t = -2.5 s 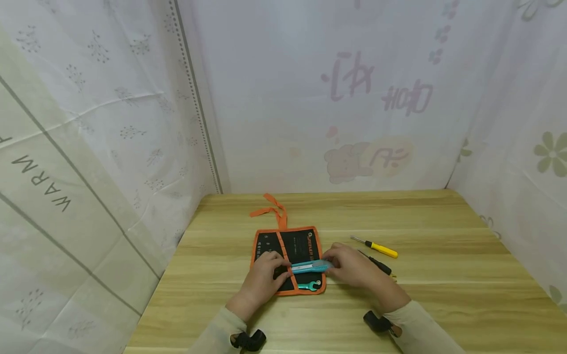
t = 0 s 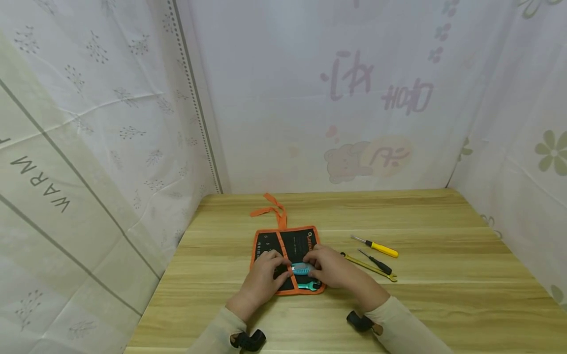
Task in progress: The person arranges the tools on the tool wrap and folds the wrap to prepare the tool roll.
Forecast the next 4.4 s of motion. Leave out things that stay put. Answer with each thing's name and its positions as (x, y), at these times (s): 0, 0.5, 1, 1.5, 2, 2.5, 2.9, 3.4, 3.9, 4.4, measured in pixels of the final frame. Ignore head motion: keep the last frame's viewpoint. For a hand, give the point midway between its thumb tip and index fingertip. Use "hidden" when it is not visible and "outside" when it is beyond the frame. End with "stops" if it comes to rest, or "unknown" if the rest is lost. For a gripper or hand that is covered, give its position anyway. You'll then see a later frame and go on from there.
left hand: (285, 272) (284, 270) (278, 265) (278, 261) stops
right hand: (298, 271) (310, 265) (329, 256) (346, 249) (364, 245) (376, 247) (378, 251) stops

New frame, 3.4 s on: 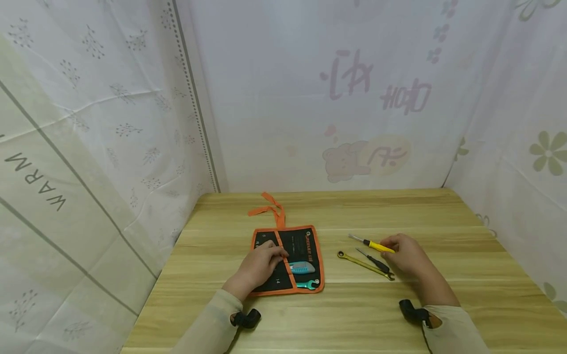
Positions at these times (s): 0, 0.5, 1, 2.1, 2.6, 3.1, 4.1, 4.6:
yellow-handled screwdriver: (375, 246) (373, 246) (370, 245) (356, 245) (347, 244) (335, 243) (324, 245) (322, 247)
right hand: (376, 252) (375, 253) (372, 253) (357, 250) (349, 248) (336, 247) (325, 250) (323, 251)

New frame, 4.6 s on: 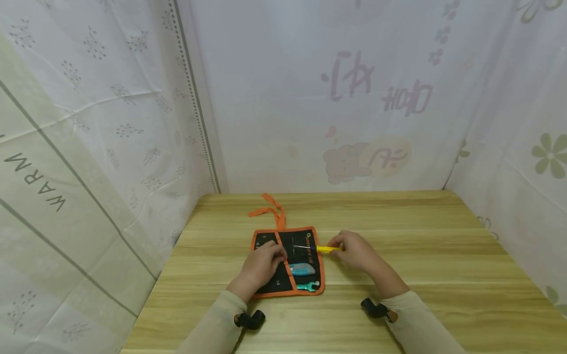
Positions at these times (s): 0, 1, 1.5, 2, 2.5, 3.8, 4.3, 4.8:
yellow-handled screwdriver: (322, 249) (316, 253) (312, 256) (308, 257) (302, 259) (295, 259) stops
right hand: (323, 253) (318, 255) (314, 258) (309, 260) (305, 259) (298, 260) stops

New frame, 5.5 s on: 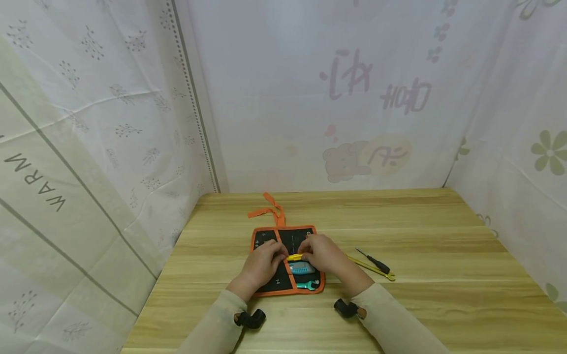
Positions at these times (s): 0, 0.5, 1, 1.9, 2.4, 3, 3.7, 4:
right hand: (293, 257) (295, 257) (307, 255) (345, 248) (360, 249) (368, 257) (372, 267) (372, 267)

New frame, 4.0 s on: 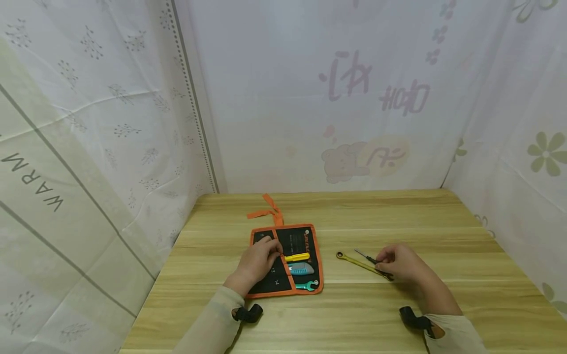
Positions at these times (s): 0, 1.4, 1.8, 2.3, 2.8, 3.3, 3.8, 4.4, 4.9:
small black screwdriver: (373, 261) (367, 255) (359, 252) (346, 248) (333, 248) (328, 246) (319, 244) (311, 245) (305, 248)
right hand: (371, 268) (362, 260) (355, 257) (341, 253) (329, 252) (323, 251) (315, 248) (308, 248) (302, 251)

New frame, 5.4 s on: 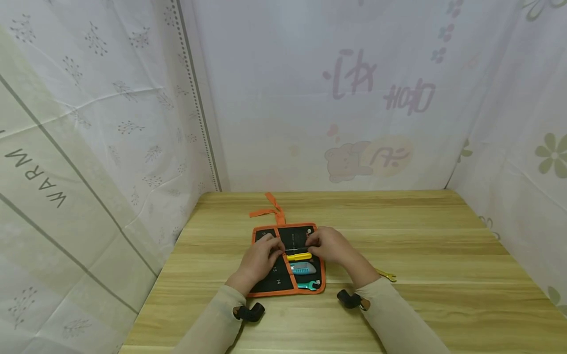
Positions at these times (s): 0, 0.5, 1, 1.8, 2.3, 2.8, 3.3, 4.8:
small black screwdriver: (302, 249) (298, 250) (293, 252) stops
right hand: (300, 250) (296, 251) (290, 252) (291, 252) (285, 253) (283, 253) (283, 252) (303, 248)

